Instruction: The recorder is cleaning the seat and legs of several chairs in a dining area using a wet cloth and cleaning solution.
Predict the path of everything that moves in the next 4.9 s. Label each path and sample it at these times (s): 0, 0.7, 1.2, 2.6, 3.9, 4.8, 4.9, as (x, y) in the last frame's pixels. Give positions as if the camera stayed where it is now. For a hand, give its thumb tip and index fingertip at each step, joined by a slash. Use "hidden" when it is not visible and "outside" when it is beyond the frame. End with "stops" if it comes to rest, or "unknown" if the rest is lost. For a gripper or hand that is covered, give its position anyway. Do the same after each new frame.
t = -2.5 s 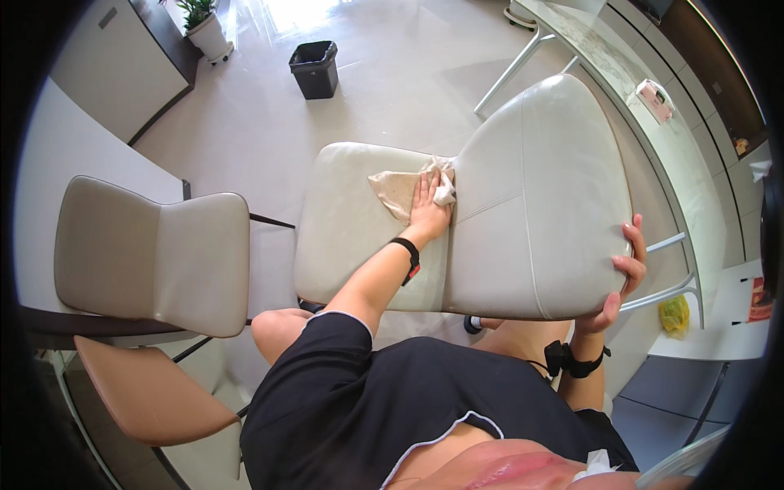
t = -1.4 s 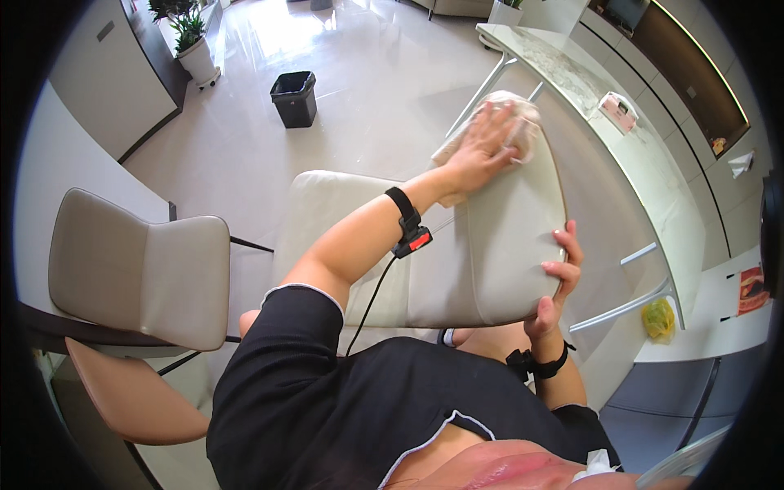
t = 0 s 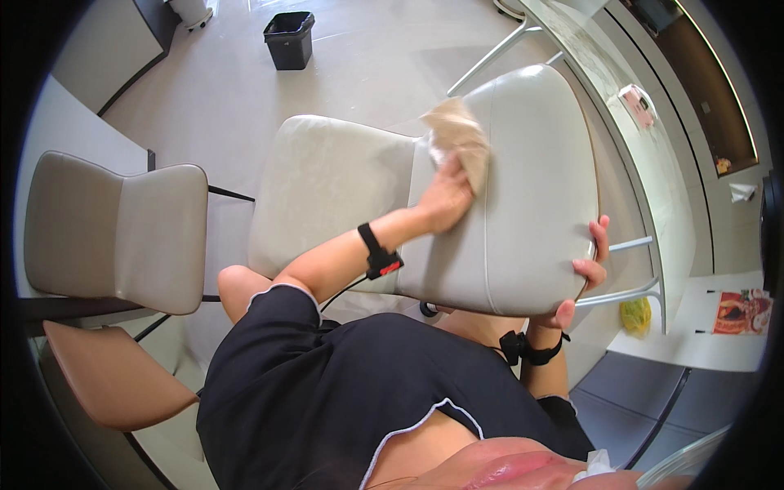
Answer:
cream and tan chair with black legs: (429, 208) (444, 199) (442, 214) (403, 241) (414, 234) (441, 300) (441, 300)
beige cleaning cloth: (458, 141) (568, 178) (558, 196) (485, 222) (411, 179) (475, 293) (506, 312)
left hand: (468, 184)/(476, 163) (548, 214)/(577, 181) (544, 247)/(580, 216) (493, 268)/(505, 223) (418, 180)/(409, 171) (443, 356)/(451, 304) (467, 359)/(478, 308)
right hand: (568, 294)/(575, 257) (565, 293)/(589, 235) (579, 295)/(612, 217) (590, 281)/(603, 206) (587, 291)/(593, 228) (475, 354)/(503, 315) (474, 354)/(500, 313)

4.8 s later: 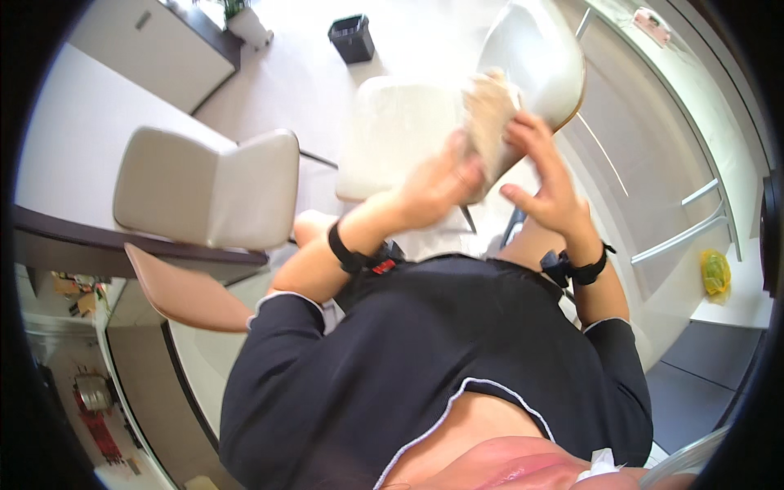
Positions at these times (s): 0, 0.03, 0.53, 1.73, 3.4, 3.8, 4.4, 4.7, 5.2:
cream and tan chair with black legs: (453, 122) (453, 122) (490, 124) (357, 42) (336, 73) (342, 70) (332, 78) (333, 76) (335, 90)
beige cleaning cloth: (488, 122) (515, 132) (612, 192) (376, 53) (358, 148) (407, 67) (404, 169) (396, 191) (418, 187)
left hand: (472, 177)/(478, 146) (492, 179)/(498, 141) (578, 121)/(579, 70) (319, 84)/(287, 50) (254, 74)/(236, 57) (244, 72)/(235, 62) (225, 89)/(231, 71) (232, 69)/(222, 61) (263, 96)/(250, 82)
right hand: (502, 179)/(507, 126) (502, 180)/(508, 129) (606, 184)/(624, 158) (329, 115)/(340, 60) (347, 174)/(331, 144) (394, 66)/(394, 58) (390, 145)/(379, 138) (387, 208)/(377, 196) (412, 199)/(410, 189)

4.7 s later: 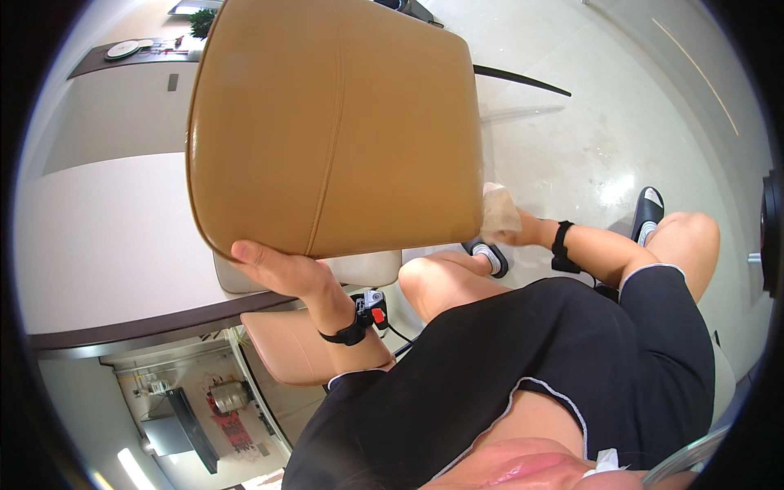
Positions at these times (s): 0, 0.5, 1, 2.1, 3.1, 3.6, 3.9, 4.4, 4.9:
cream and tan chair with black legs: (368, 135) (384, 134) (393, 213) (385, 267) (369, 283) (358, 311) (348, 315) (354, 339) (368, 370)
beige cleaning cloth: (499, 213) (524, 197) (539, 126) (412, 230) (427, 305) (424, 338) (421, 359) (432, 348) (389, 289)
left hand: (229, 248)/(223, 208) (283, 242)/(265, 218) (301, 292)/(303, 283) (384, 318)/(387, 304) (452, 337)/(406, 298) (446, 368)/(399, 299) (393, 340)/(422, 278) (446, 348)/(407, 300) (356, 281)/(335, 253)
right hand: (492, 235)/(478, 223) (519, 214)/(516, 199) (547, 131)/(543, 125) (408, 222)/(411, 219) (439, 297)/(436, 294) (420, 322)/(421, 312) (428, 348)/(422, 345) (307, 398)/(314, 354) (339, 419)/(384, 408)

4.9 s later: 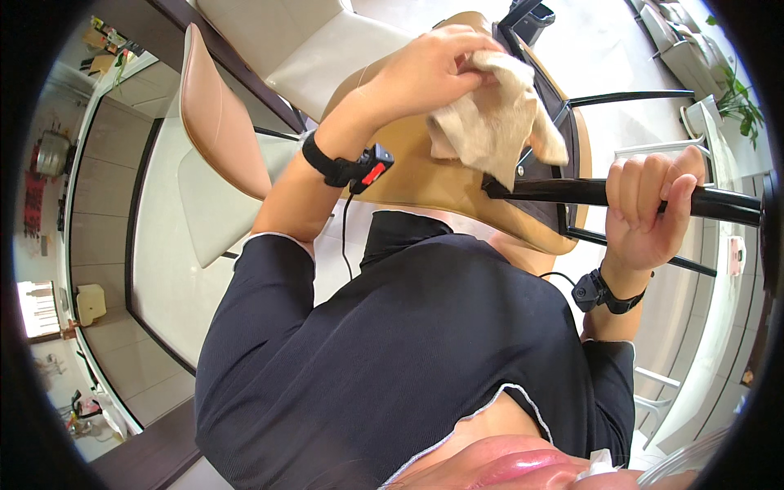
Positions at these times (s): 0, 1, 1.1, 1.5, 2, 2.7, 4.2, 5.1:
cream and tan chair with black legs: (484, 159) (483, 144) (482, 146) (486, 141) (514, 138) (486, 112) (455, 131) (462, 103)
beige cleaning cloth: (496, 120) (405, 73) (389, 66) (320, 64) (464, 140) (470, 52) (385, 106) (356, 94)
left hand: (482, 82)/(498, 50) (362, 42)/(368, 45) (329, 25)/(346, 25) outside (484, 146)/(495, 110) (490, 25)/(489, 12) (401, 98)/(403, 77) (369, 83)/(371, 75)
right hand: (696, 175)/(668, 196) (695, 173)/(668, 193) (694, 171)/(671, 191) (694, 172)/(668, 192) (696, 177)/(666, 192) (682, 236)/(657, 222) (692, 229)/(670, 217) (694, 219)/(671, 205)

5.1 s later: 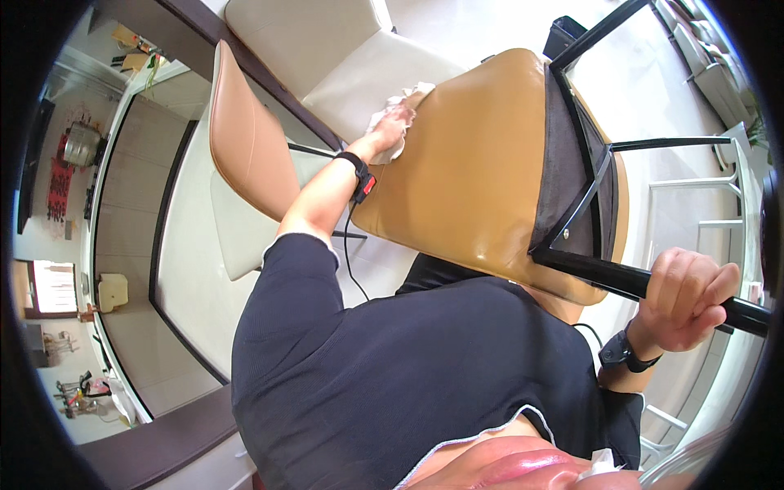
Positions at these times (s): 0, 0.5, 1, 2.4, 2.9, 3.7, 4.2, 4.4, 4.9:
cream and tan chair with black legs: (514, 171) (538, 178) (529, 167) (569, 246) (596, 288) (616, 318) (616, 294) (598, 279) (606, 230)
beige cleaning cloth: (398, 120) (498, 95) (455, 82) (548, 265) (655, 199) (573, 258) (601, 266) (677, 278) hidden
left hand: (412, 110)/(414, 101) (519, 97)/(521, 69) (466, 66)/(467, 68) (534, 238)/(545, 233) (661, 136)/(667, 140) (723, 283)/(737, 258) (701, 287)/(736, 248) (692, 322)/(737, 223) (641, 300)/(644, 283)
right hand: (716, 331)/(701, 306) (685, 361)/(679, 328) (702, 352)/(690, 321) (725, 265)/(702, 277) (685, 236)/(678, 208) (584, 286)/(588, 212) (599, 269)/(628, 208) (661, 290)/(706, 223) unknown

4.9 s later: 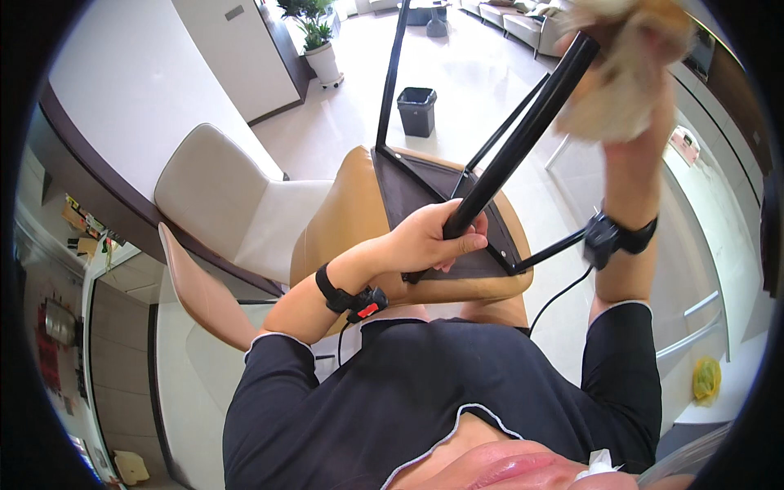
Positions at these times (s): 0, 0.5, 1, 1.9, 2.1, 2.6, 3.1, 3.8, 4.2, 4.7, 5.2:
cream and tan chair with black legs: (410, 220) (400, 231) (420, 249) (479, 244) (490, 237) (502, 233) (498, 225) (506, 209) (503, 208) (491, 198) (475, 197)
beige cleaning cloth: (619, 73) (475, 246) (502, 288) (473, 273) (512, 286) (559, 271) (525, 260) (635, 183) (653, 204) (512, 238) (472, 173)
left hand: (482, 239)/(480, 228) (470, 192)/(490, 186) (489, 198)/(496, 191) (475, 190)/(485, 182) (473, 202)/(481, 190) (471, 188)/(476, 177) (471, 194)/(477, 179) (465, 205)/(467, 194) (462, 203)/(463, 191) (430, 202)/(424, 222) (443, 208)/(432, 227)
right hand: (647, 67)/(620, 32) (482, 247)/(477, 216) (507, 288)/(500, 276) (495, 284)/(477, 272) (538, 298)/(523, 290) (575, 255)/(570, 266) (528, 273)/(531, 253) (647, 177)/(647, 171) (645, 211)/(650, 203) (512, 254)/(509, 226) (474, 177)/(478, 168)

